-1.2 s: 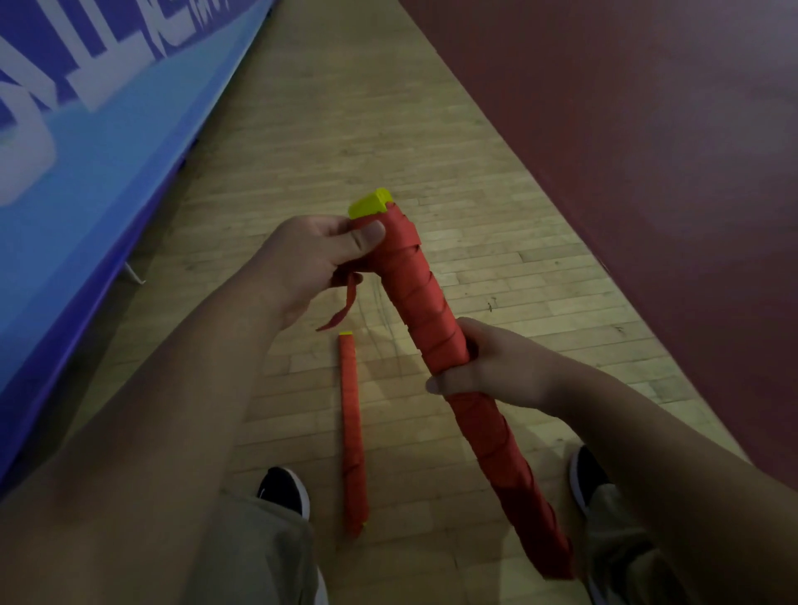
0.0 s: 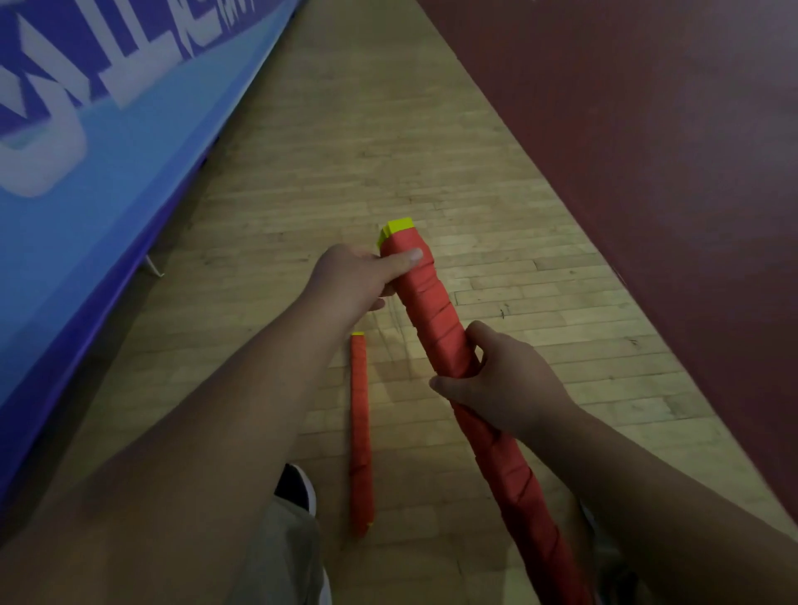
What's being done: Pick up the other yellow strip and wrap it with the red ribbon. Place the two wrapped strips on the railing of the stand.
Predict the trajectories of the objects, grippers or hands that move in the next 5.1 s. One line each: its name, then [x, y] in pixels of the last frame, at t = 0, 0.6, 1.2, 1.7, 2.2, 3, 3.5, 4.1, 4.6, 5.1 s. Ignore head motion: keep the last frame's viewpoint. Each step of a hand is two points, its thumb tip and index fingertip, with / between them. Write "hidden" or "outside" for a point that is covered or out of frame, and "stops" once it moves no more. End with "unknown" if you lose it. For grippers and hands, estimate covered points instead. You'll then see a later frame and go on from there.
thick yellow strip bundle wrapped in red ribbon: [471, 399] [436, 393] [408, 385] [386, 397] [402, 402] [439, 433] [431, 398] [430, 389] [425, 390] [420, 384]
thin yellow strip bundle wrapped in red ribbon: [360, 430] [360, 430] [360, 430] [360, 430] [360, 430] [360, 430] [360, 430] [360, 405] [368, 403] [379, 389]
left hand: [419, 255]/[399, 269] [390, 246]/[384, 247] [377, 264]/[344, 215] [386, 382]/[365, 350] [403, 436]/[405, 371] [355, 449]/[345, 458] [379, 502]/[356, 497] [368, 485]/[351, 470] [383, 463]/[388, 453] [403, 435]/[404, 434]
right hand: [432, 380]/[464, 359] [416, 379]/[413, 349] [391, 387]/[388, 352] [427, 396]/[442, 386] [407, 378]/[397, 401] [456, 458]/[453, 462] [427, 456]/[436, 459] [432, 462]/[440, 453] [422, 461]/[430, 452] [417, 461]/[424, 449]

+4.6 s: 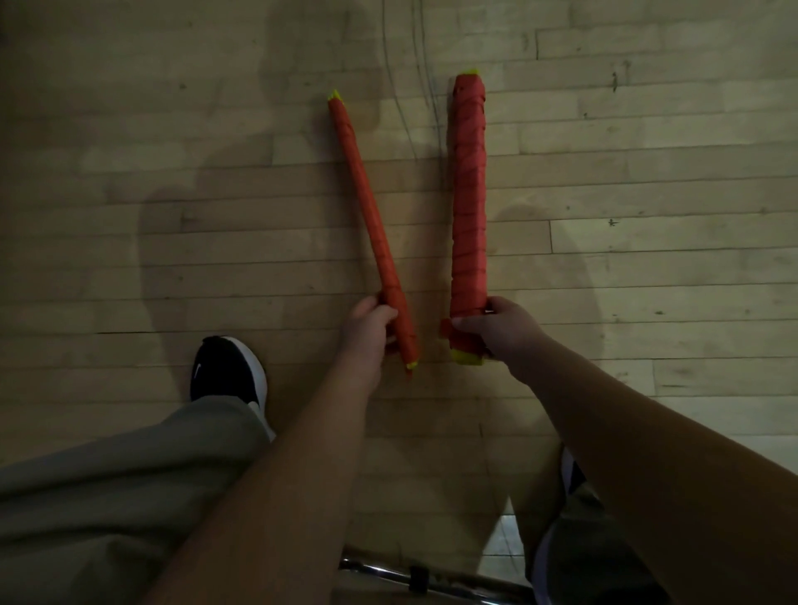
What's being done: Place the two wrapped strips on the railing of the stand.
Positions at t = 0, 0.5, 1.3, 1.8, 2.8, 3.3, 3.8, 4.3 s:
thin yellow strip bundle wrapped in red ribbon: [375, 231] [395, 208] hidden hidden hidden hidden hidden hidden
left hand: [395, 315]/[402, 302] [427, 281]/[428, 278] unknown

